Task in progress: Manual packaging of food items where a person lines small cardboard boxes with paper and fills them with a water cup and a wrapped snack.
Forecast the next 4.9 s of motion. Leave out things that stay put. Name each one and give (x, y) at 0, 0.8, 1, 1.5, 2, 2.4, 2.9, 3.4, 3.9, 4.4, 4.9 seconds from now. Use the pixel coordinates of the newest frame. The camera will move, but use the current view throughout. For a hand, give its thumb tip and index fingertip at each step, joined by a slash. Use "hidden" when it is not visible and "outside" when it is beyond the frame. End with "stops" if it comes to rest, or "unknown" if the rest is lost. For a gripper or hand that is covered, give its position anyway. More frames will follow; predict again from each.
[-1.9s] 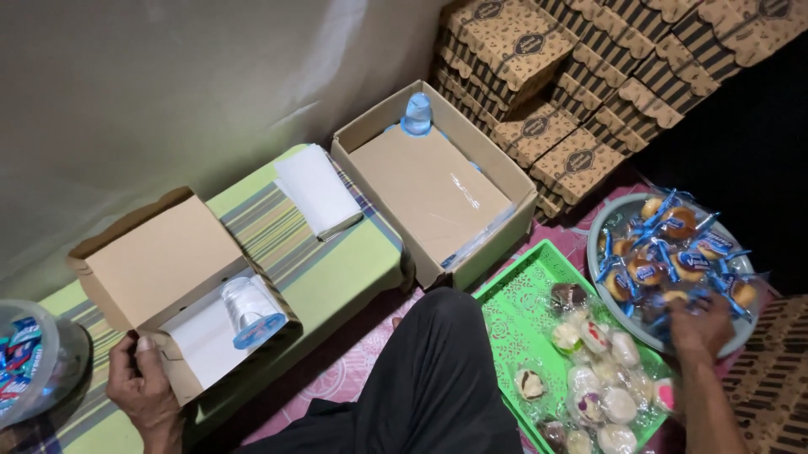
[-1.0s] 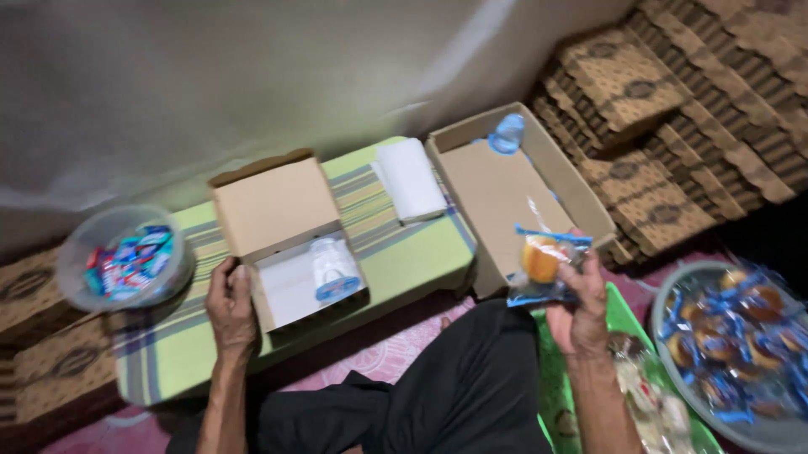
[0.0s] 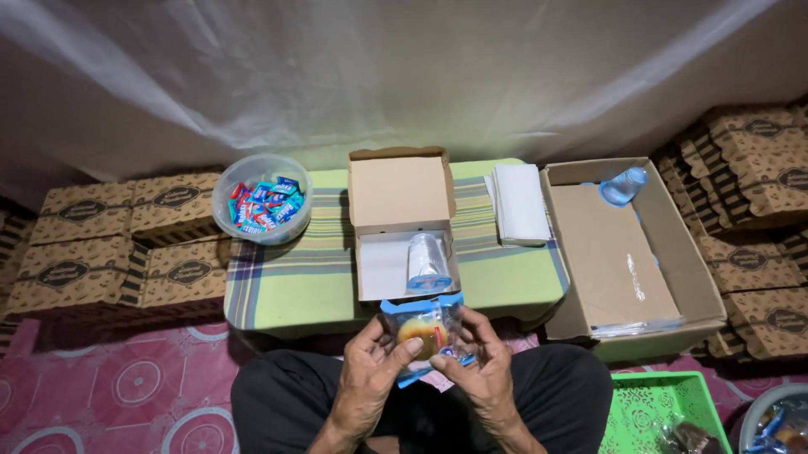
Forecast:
vanilla bun in blue wrapper: (423, 335) (414, 380) (412, 388) (417, 337) (384, 284) (377, 240) (379, 244) (380, 247) (390, 243) (394, 243) (382, 254)
left hand: (417, 348)/(420, 323) (398, 352)/(408, 326) (405, 361)/(421, 346) (392, 356)/(393, 339) (366, 304)/(360, 290) (356, 243)/(352, 239) (364, 248)/(361, 244) (374, 265)/(379, 252) (364, 267)/(398, 235) (368, 271)/(400, 240) (347, 244)/(334, 226)
right hand: (436, 364)/(452, 309) (440, 389)/(438, 314) (436, 391)/(424, 347) (439, 327)/(436, 314) (410, 297)/(419, 263) (398, 241)/(406, 229) (398, 243)/(406, 233) (404, 250)/(406, 236) (417, 297)/(414, 283) (432, 303)/(414, 283) (455, 318)/(469, 280)

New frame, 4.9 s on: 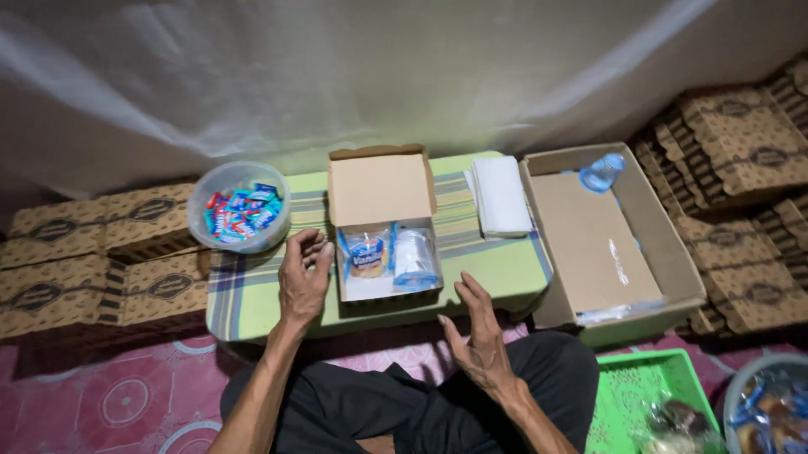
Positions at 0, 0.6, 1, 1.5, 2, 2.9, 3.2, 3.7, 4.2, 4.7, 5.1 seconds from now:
white cake in clear wrapper: hidden outside outside outside (651, 447) (481, 262) (412, 261) (363, 284) (361, 289) (362, 290) (360, 297)
left hand: (331, 251)/(318, 232) (348, 246)/(347, 230) (343, 242)/(342, 238) (342, 245)/(340, 246) (343, 248)/(346, 242) (341, 252)/(343, 251) (344, 247)/(346, 249) (342, 246)/(343, 252) stops
right hand: (443, 322)/(456, 284) (451, 346)/(456, 317) (632, 414)/(641, 397) outside outside/(663, 437) (508, 274)/(497, 214) (421, 295)/(433, 209) (375, 298)/(357, 272) (375, 307)/(360, 278) (363, 310)/(362, 281) (376, 299)/(373, 292)

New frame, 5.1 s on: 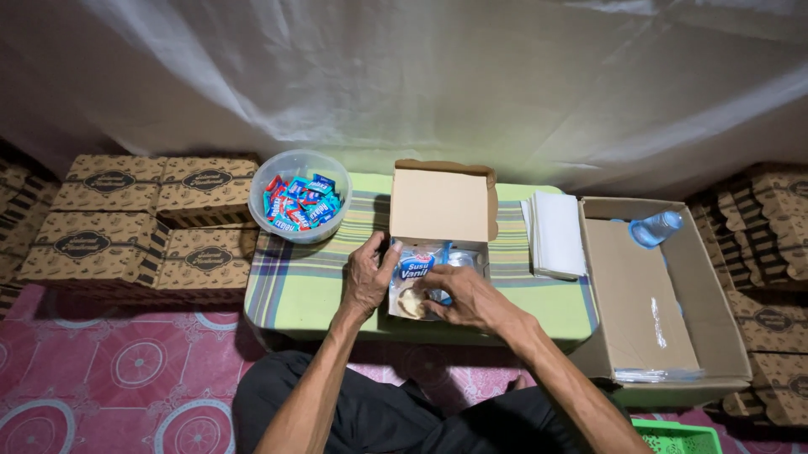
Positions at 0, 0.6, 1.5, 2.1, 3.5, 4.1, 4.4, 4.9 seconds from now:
left hand: (401, 244)/(396, 254) (397, 246)/(394, 251) (388, 240)/(388, 259) (394, 245)/(391, 256) (396, 242)/(394, 252) (397, 240)/(397, 244) (374, 231)/(374, 218) (310, 194)/(313, 181)
right hand: (425, 305)/(423, 297) (465, 273)/(467, 257) (454, 288)/(478, 237) (461, 302)/(490, 239) (496, 243)/(487, 236) (487, 245)/(478, 248) stops

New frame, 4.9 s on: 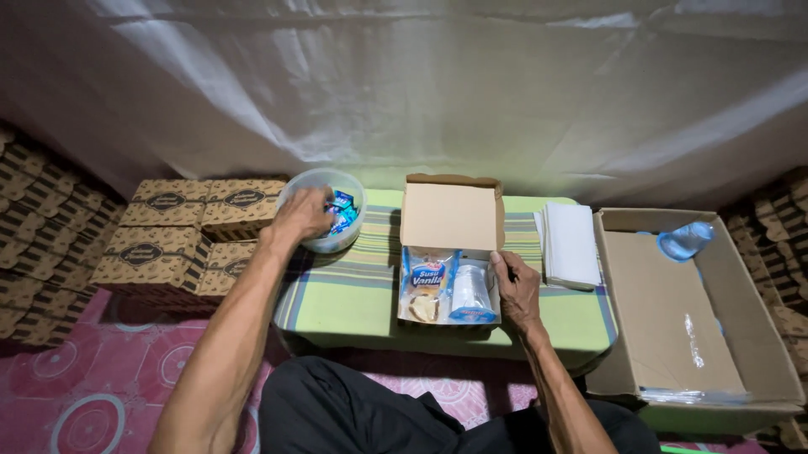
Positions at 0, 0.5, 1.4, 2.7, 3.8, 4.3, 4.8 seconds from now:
red and blue Relaxa candy packet: hidden hidden (408, 278) (441, 298) (440, 298) stops
left hand: (329, 217)/(332, 205) (323, 206)/(327, 202) (388, 284)/(401, 260) (432, 290)/(434, 293) (425, 285)/(432, 284) (429, 289)/(431, 284) (417, 273)/(421, 268)

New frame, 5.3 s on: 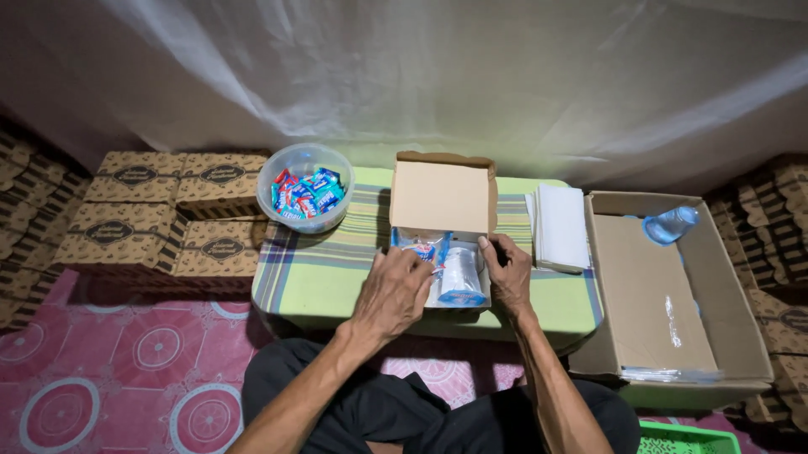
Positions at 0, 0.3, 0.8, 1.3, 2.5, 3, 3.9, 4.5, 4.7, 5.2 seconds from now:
small patterned cardboard snack box: (442, 232) (442, 233) (438, 233) (439, 234) (435, 236) (441, 252) (436, 281) stops
left hand: (430, 278)/(427, 275) (427, 261)/(427, 263) (431, 272)/(424, 272) (428, 272)/(428, 259) (388, 209)/(380, 199) (383, 241)/(388, 207) (379, 315)/(393, 286) stops
right hand: (481, 239)/(481, 244) (481, 238)/(480, 243) (479, 239)/(477, 243) (480, 239)/(479, 244) (486, 210)/(495, 199) (495, 250)/(496, 223) (491, 321)/(482, 296) (492, 323)/(482, 297) (489, 323)/(482, 298) (484, 326)/(478, 301)

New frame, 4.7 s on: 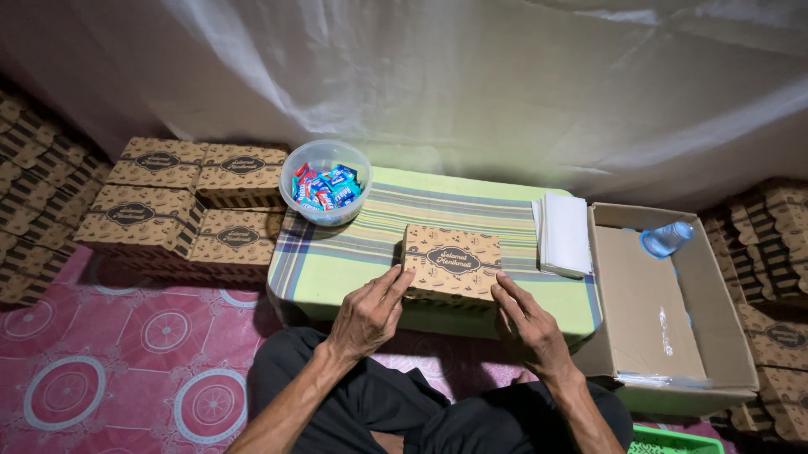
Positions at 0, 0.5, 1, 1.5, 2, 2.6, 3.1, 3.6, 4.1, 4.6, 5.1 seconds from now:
small patterned cardboard snack box: (451, 266) (451, 266) (450, 266) (451, 262) (446, 266) (444, 264) (445, 264) (449, 267) (447, 265) (434, 277) (428, 281)
left hand: (395, 300)/(411, 269) (392, 301)/(409, 271) (411, 301)/(402, 260) (452, 257)/(443, 227) (421, 250)/(430, 222) (408, 250)/(396, 217) (430, 303)/(416, 259) (409, 295)/(417, 259) (398, 299)/(397, 268) (379, 317)/(376, 278) (382, 348)/(367, 333)
right hand: (499, 310)/(494, 284) (494, 312)/(490, 287) (478, 297)/(488, 272) (462, 256)/(462, 230) (458, 256)/(457, 228) (455, 269)/(471, 235) (456, 267)/(474, 232) (456, 301)/(470, 251) (463, 304)/(493, 260) (448, 324)/(481, 278) (445, 329)/(472, 285)

